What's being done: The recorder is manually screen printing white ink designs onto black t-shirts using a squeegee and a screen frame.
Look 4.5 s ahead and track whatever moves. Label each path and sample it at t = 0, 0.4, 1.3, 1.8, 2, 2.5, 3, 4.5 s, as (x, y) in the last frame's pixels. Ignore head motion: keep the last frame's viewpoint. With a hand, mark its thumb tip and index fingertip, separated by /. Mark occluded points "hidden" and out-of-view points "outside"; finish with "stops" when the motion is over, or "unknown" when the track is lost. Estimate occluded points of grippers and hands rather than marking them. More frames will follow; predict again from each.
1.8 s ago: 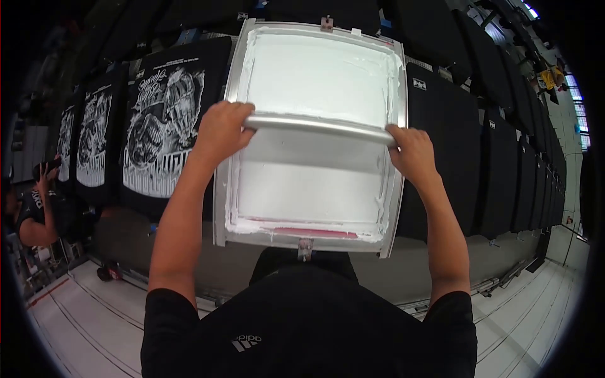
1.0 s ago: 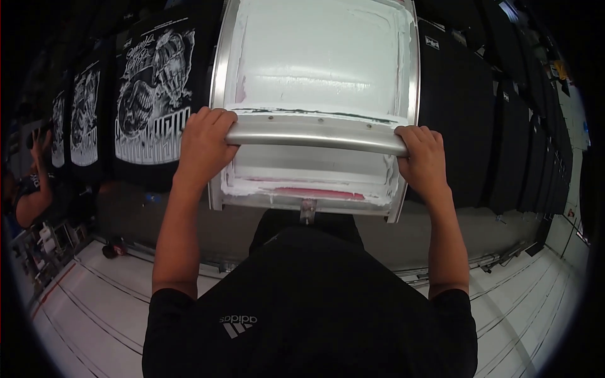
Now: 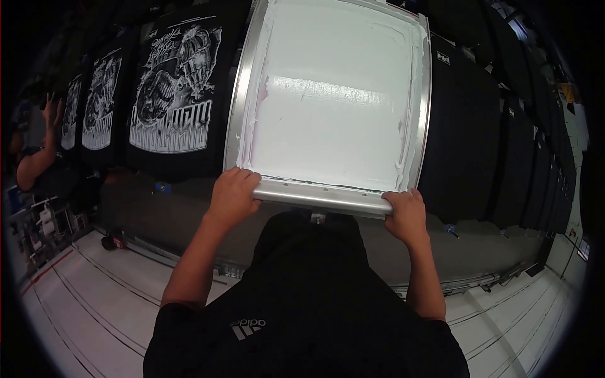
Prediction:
aluminum squeegee: (322, 198) (331, 147) (324, 186) (329, 154) (339, 60) (333, 107) (322, 200) outside
left hand: (253, 195)/(255, 184) (255, 144)/(262, 131) (246, 181)/(251, 164) (254, 152)/(261, 139) (272, 59)/(279, 47) (255, 102)/(258, 87) (250, 194)/(258, 180) (316, 233)/(314, 240)
right hand: (394, 214)/(387, 198) (395, 173)/(393, 156) (402, 202)/(393, 185) (396, 181)/(391, 162) (409, 90)/(403, 75) (419, 134)/(409, 117) (391, 216)/(385, 196) (379, 9)/outside

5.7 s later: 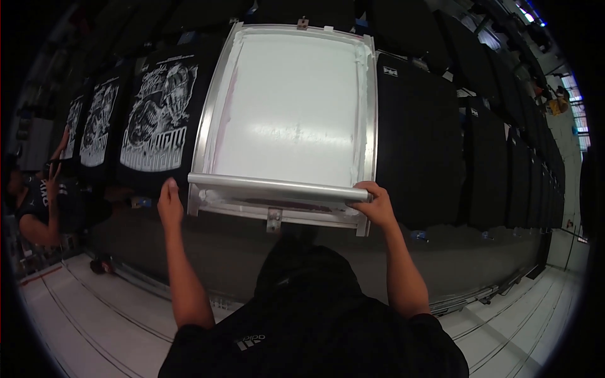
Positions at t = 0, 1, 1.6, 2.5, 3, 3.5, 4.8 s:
aluminum squeegee: (281, 191) (424, 200) (418, 190) (434, 189) (416, 96) (435, 200) (418, 88)
aluminum screen printing frame: (291, 123) (411, 143) (407, 146) (397, 143) stops
left hand: (176, 186)/(179, 186) (344, 191)/(339, 187) (345, 178)/(342, 176) (399, 180)/(402, 173) (379, 90)/(381, 82) (392, 198)/(395, 188) (380, 79)/(379, 72)
right hand: (350, 202)/(352, 191) (471, 211)/(472, 204) (466, 203)/(465, 195) (471, 201)/(467, 191) (450, 113)/(448, 106) (474, 206)/(470, 195) (454, 108)/(450, 98)

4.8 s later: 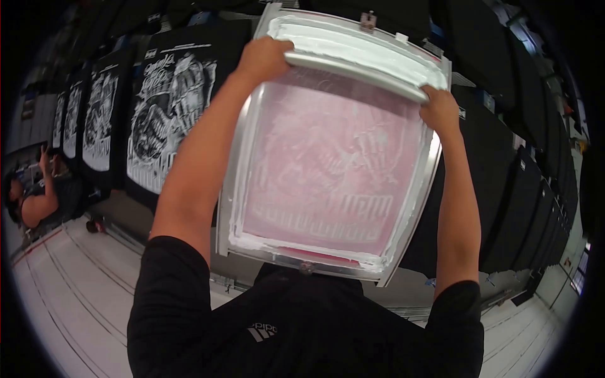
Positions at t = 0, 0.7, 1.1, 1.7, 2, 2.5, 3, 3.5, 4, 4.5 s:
aluminum squeegee: (357, 72) (310, 258) (324, 205) (357, 64) (307, 259) (322, 197) (364, 38) (358, 23) (351, 50) (303, 266)
left hand: (287, 62)/(288, 52) (240, 250)/(246, 241) (258, 197)/(262, 189) (281, 64)/(276, 51) (234, 247)/(241, 236) (246, 186)/(254, 177) (299, 23)/(291, 7) (298, 282)/(296, 284) (303, 278)/(298, 283) (303, 271)/(303, 273)
right hand: (427, 106)/(423, 90) (378, 278)/(374, 264) (403, 232)/(398, 212) (429, 103)/(422, 87) (379, 273)/(374, 259) (390, 226)/(388, 209) (434, 71)/(425, 56) (428, 58)/(422, 44) (399, 79)/(384, 64) (336, 282)/(330, 271)

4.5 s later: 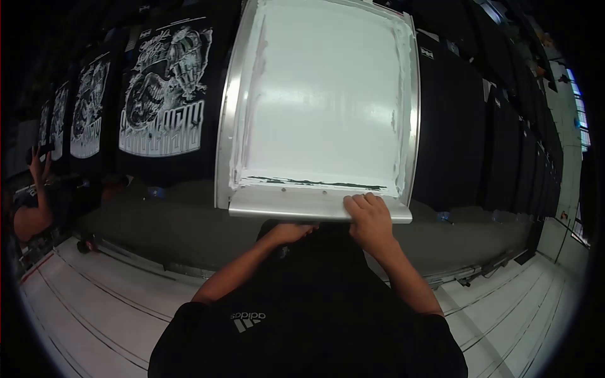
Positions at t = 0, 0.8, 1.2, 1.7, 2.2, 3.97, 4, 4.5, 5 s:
aluminum squeegee: (321, 203) (334, 13) (327, 85) (323, 195) (333, 50) outside outside outside (329, 137)
left hand: (318, 222)/(317, 226) (298, 23)/(299, 4) (260, 93)/(267, 75) (247, 204)/(254, 188) (269, 50)/(270, 36) (288, 28)/(276, 17) (294, 66)/(285, 60) (316, 231)/(309, 240) (316, 219)/(314, 225)
right hand: (359, 214)/(351, 202) (372, 23)/(364, 12) (392, 105)/(385, 95) (391, 213)/(384, 199) (398, 72)/(393, 60) (401, 13)/(392, 4) (401, 11)/(393, 2) (365, 7)/outside (368, 145)/(355, 129)

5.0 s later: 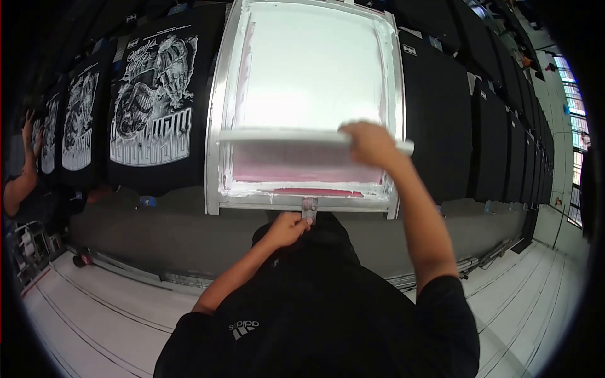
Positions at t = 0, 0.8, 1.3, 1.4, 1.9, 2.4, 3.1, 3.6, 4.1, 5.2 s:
aluminum squeegee: (317, 140) (306, 167) (407, 184) (427, 185) (440, 180) (433, 171) (459, 145) (442, 87) (449, 63) (462, 133)
aluminum screen printing frame: (310, 99) (297, 99) (391, 113) (411, 121) (417, 129) (413, 126) stops
left hand: (309, 221)/(306, 228) (187, 164)/(191, 162) (311, 171)/(306, 167) (345, 173)/(339, 168) (373, 175)/(364, 170) (372, 164)/(363, 158) (428, 139)/(428, 130) (407, 79)/(411, 69) (422, 50)/(423, 44) (437, 101)/(440, 98)
right hand: (356, 145)/(342, 131) (384, 181)/(384, 169) (459, 199)/(459, 191) (472, 201)/(472, 193) (478, 189)/(478, 181) (473, 186)/(473, 178) (487, 160)/(484, 151) (468, 104)/(465, 96) (475, 83)/(472, 75) (482, 171)/(480, 162)

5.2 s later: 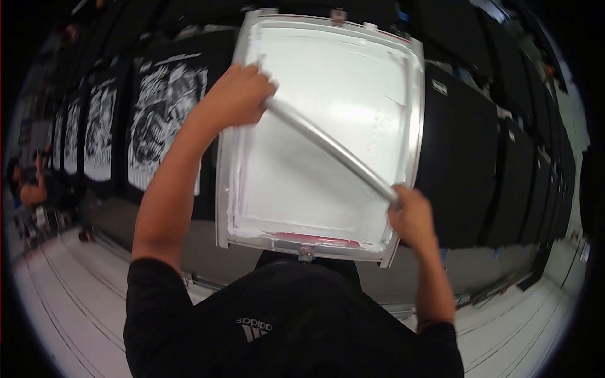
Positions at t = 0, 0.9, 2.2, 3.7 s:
aluminum squeegee: (330, 146) (323, 145) (309, 247) (309, 245)
left hand: (260, 109)/(269, 102) (280, 212)/(274, 198) (241, 246)/(245, 237) (239, 248)/(244, 239)
right hand: (395, 206)/(394, 192) (386, 98)/(371, 91) (379, 260)/(374, 247) (377, 262)/(372, 248)

